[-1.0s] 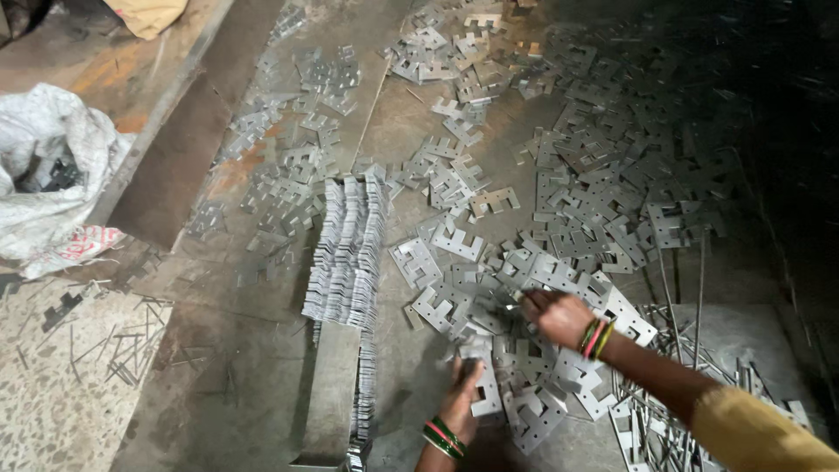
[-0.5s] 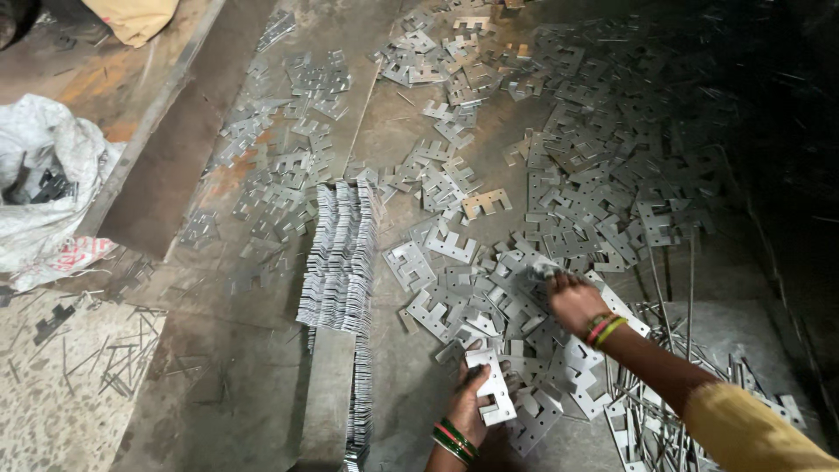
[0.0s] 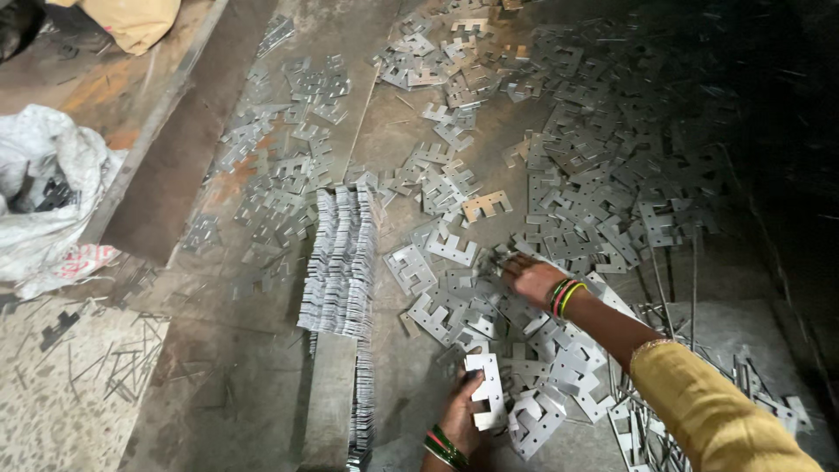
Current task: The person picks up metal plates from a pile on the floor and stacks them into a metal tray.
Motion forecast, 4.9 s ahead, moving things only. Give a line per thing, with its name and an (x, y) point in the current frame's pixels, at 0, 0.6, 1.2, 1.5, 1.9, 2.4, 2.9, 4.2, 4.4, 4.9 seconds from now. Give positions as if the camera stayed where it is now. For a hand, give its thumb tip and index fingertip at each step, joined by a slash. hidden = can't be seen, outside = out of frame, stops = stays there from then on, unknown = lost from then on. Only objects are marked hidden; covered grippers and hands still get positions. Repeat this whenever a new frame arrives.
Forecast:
stack of notched metal plates: (485, 391) (482, 383) (473, 378) (478, 375) (493, 379) (495, 382) (488, 386) stops
E-shaped metal plate: hidden (519, 274) (503, 292) hidden hidden hidden hidden hidden hidden hidden
E-shaped metal plate: hidden hidden hidden hidden hidden hidden (526, 260) (516, 361) (486, 377) hidden
left hand: (478, 372)/(485, 363) (470, 357)/(475, 351) (470, 356)/(476, 352) (449, 347)/(480, 352) (484, 352)/(494, 351) (477, 353)/(494, 353) (465, 354)/(487, 358) (472, 361)/(491, 361) (462, 352)/(493, 358) (457, 357)/(501, 361)
right hand: (535, 288)/(522, 282) (535, 280)/(531, 268) (517, 303)/(522, 277) (548, 323)/(518, 312) (592, 296)/(575, 287) (574, 317)/(544, 312) (535, 295)/(513, 283) (539, 375)/(526, 350) (540, 382)/(520, 361) (594, 328)/(559, 327)

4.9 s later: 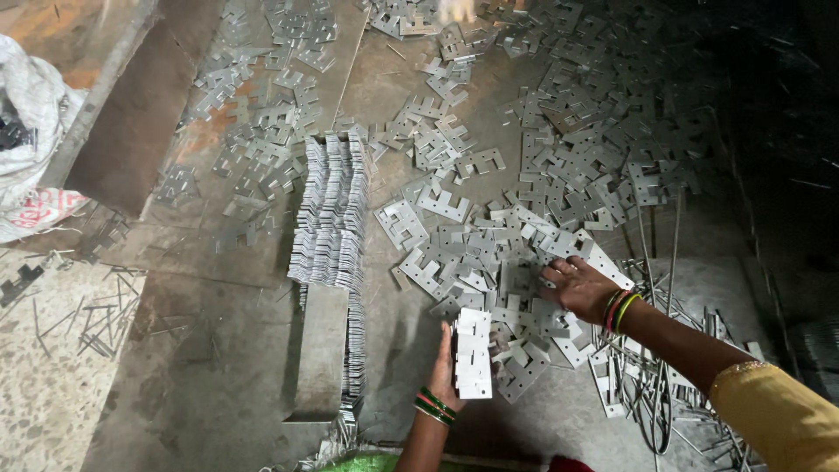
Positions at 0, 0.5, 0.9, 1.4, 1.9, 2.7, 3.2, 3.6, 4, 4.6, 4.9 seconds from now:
E-shaped metal plate: hidden hidden hidden hidden hidden hidden hidden hidden (552, 233) (492, 309) (466, 354)
left hand: (442, 320)/(485, 324) (444, 329)/(465, 334) (447, 321)/(483, 329) (468, 323)/(484, 322) (478, 328)/(496, 330) (485, 337)/(490, 333) (471, 334)/(485, 334) (464, 338)/(471, 333) (458, 338)/(468, 337) (454, 323)/(467, 318) (453, 327)/(465, 326)
right hand: (575, 294)/(541, 292) (523, 299)/(523, 296) (542, 299)/(509, 290) (555, 300)/(551, 287) (566, 290)/(569, 273) (612, 217)/(600, 200) (523, 244)/(532, 223) (524, 249)/(536, 224) (564, 251)/(568, 224) (534, 283)/(524, 282) (502, 251)/(521, 229)

